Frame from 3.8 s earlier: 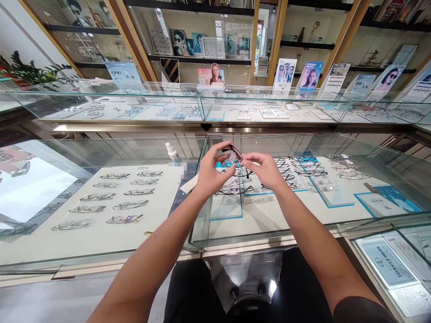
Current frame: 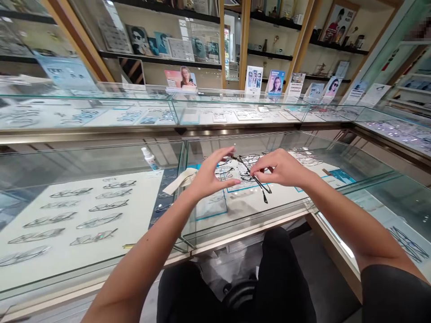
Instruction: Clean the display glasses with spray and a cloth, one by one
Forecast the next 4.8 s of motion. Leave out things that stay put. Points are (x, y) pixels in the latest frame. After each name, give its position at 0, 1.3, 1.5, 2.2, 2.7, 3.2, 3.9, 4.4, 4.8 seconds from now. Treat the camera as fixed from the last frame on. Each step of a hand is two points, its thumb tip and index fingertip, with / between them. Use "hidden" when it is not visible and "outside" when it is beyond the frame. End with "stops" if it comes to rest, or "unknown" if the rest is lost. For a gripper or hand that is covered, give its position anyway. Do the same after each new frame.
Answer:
black-framed glasses with lens label: (252, 175) (210, 97) (214, 101) (217, 103) (218, 106) (219, 111) (291, 165) (285, 172) (286, 169)
left hand: (240, 182)/(238, 150) (208, 112)/(178, 69) (213, 116)/(174, 71) (211, 115)/(183, 81) (216, 120)/(188, 84) (216, 123)/(197, 94) (223, 149)/(217, 144) (204, 159)/(199, 168) (204, 160)/(199, 169)
right hand: (257, 172)/(250, 179) (227, 112)/(225, 91) (230, 114)/(227, 95) (231, 115)/(228, 97) (228, 118)/(223, 102) (228, 111)/(226, 114) (291, 162)/(292, 163) (292, 166)/(289, 168) (293, 162)/(288, 165)

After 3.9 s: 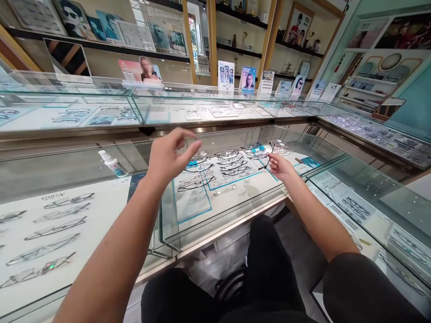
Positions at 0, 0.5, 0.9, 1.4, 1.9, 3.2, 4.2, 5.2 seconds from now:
thin round-rimmed glasses with tag: hidden hidden hidden (271, 152) (270, 149) (194, 161) (189, 163) (190, 161)
left hand: (200, 146)/(193, 141) (180, 159)/(176, 169) (180, 160)/(176, 170) (178, 160)/(173, 171) (175, 160)/(170, 171) (190, 164)/(192, 164) (190, 163)/(186, 164) (182, 162)/(184, 158)
right hand: (267, 154)/(269, 155) (269, 158)/(267, 160) (269, 154)/(265, 158) (276, 146)/(274, 149) (270, 142)/(268, 144) (205, 147)/(202, 149) (191, 161)/(194, 163) (194, 162)/(197, 164)

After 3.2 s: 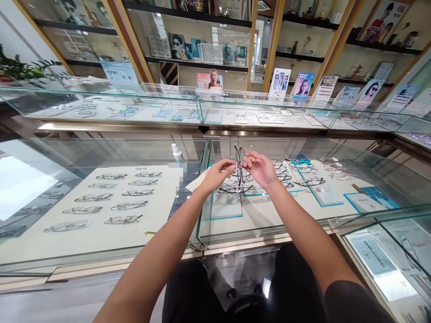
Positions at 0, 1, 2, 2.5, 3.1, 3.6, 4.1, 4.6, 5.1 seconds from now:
thin round-rimmed glasses with tag: (240, 165) (235, 166) (237, 165) (240, 165) (237, 161) (247, 156) (258, 148) (250, 138) (253, 141)
small white spray bottle: (177, 154) (177, 154) (177, 154) (177, 154) (177, 154) (177, 154) (177, 154) (175, 155) (191, 153)
left hand: (236, 166)/(236, 166) (236, 167)/(231, 166) (230, 164)/(231, 160) (212, 151)/(217, 153) (235, 162)/(230, 168) (226, 157)/(225, 162) (179, 154)/(161, 149) (185, 162)/(179, 158) unknown
right hand: (253, 153)/(250, 154) (238, 164)/(239, 166) (240, 166)/(242, 168) (243, 166)/(245, 169) (240, 163)/(241, 164) (250, 155)/(249, 156) (259, 150)/(263, 152) (247, 142)/(251, 146) (250, 140)/(253, 145)

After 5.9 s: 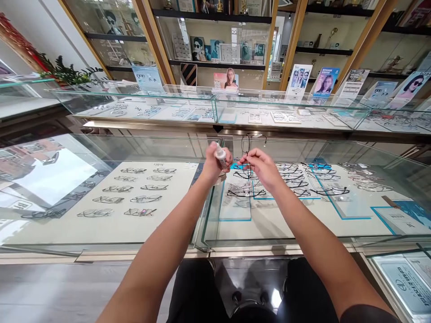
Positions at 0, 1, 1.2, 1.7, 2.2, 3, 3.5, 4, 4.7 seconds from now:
thin round-rimmed glasses with tag: (246, 155) (255, 148) stops
small white spray bottle: (220, 157) (233, 162) (228, 158) (199, 155) (183, 153) stops
beige cleaning cloth: (220, 179) (220, 179) (220, 179) (220, 179) (220, 179) (219, 176) (218, 171) (214, 158) (225, 154)
left hand: (213, 138)/(225, 162) (242, 156)/(234, 170) (232, 150)/(231, 165) unknown
right hand: (245, 156)/(249, 159) (253, 149)/(257, 152) stops

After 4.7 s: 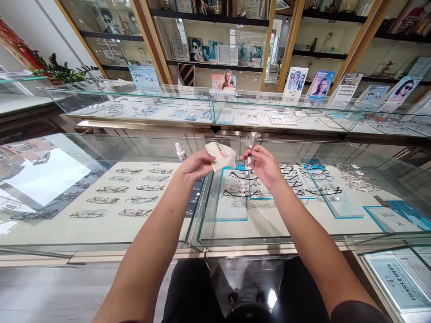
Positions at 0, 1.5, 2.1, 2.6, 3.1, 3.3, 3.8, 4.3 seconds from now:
thin round-rimmed glasses with tag: (250, 150) (241, 159) (240, 162) (238, 161) (238, 162) (235, 162) (232, 166) (235, 163)
beige cleaning cloth: (221, 155) (232, 145) (232, 144) (236, 149) (236, 150) (234, 152) (233, 157) (232, 153)
left hand: (215, 160)/(224, 147) (229, 160)/(228, 136) (234, 157)/(230, 140) (237, 156)/(237, 156) (239, 159)/(237, 156) (240, 159)/(237, 158) (229, 148)/(233, 160) (238, 160)/(233, 154)
right hand: (250, 152)/(254, 154) (241, 162)/(245, 164) (239, 165)/(242, 166) (237, 165)/(241, 168) (238, 163)/(240, 165) (235, 165)/(235, 168) (233, 167)/(233, 170) (237, 164)/(237, 168)

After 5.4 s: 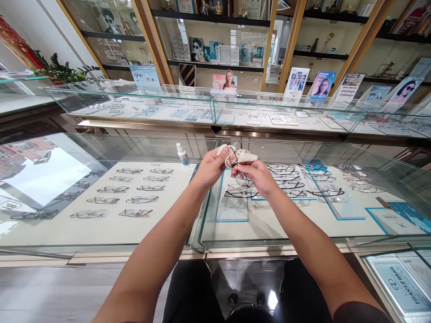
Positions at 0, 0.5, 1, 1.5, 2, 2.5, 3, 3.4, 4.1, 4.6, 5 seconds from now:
thin round-rimmed glasses with tag: (234, 165) (235, 165) (236, 162) (241, 158) (249, 152) (245, 153) (246, 154) (248, 152) (248, 154) (246, 155) (263, 149)
beige cleaning cloth: (237, 156) (237, 157) (238, 154) (235, 153) (243, 165) (240, 166) (240, 166) (245, 165) (245, 166) (244, 168) (234, 157)
left hand: (232, 149)/(234, 161) (233, 152)/(233, 162) (240, 159)/(236, 158) (226, 144)/(233, 152) (243, 158)/(245, 167) (245, 158)/(246, 166) (246, 162)/(246, 163) (251, 169)/(251, 162) (247, 165)/(249, 165) (241, 155)/(241, 168) (229, 147)/(235, 156)
right hand: (236, 166)/(236, 168) (233, 168)/(233, 171) (237, 165)/(237, 167) (243, 160)/(244, 162) (250, 154)/(249, 155) (244, 158)/(246, 157) (245, 157)/(245, 159) (248, 154)/(247, 155) (248, 155)/(249, 158) (246, 155)/(246, 157) (254, 153)/(254, 156)

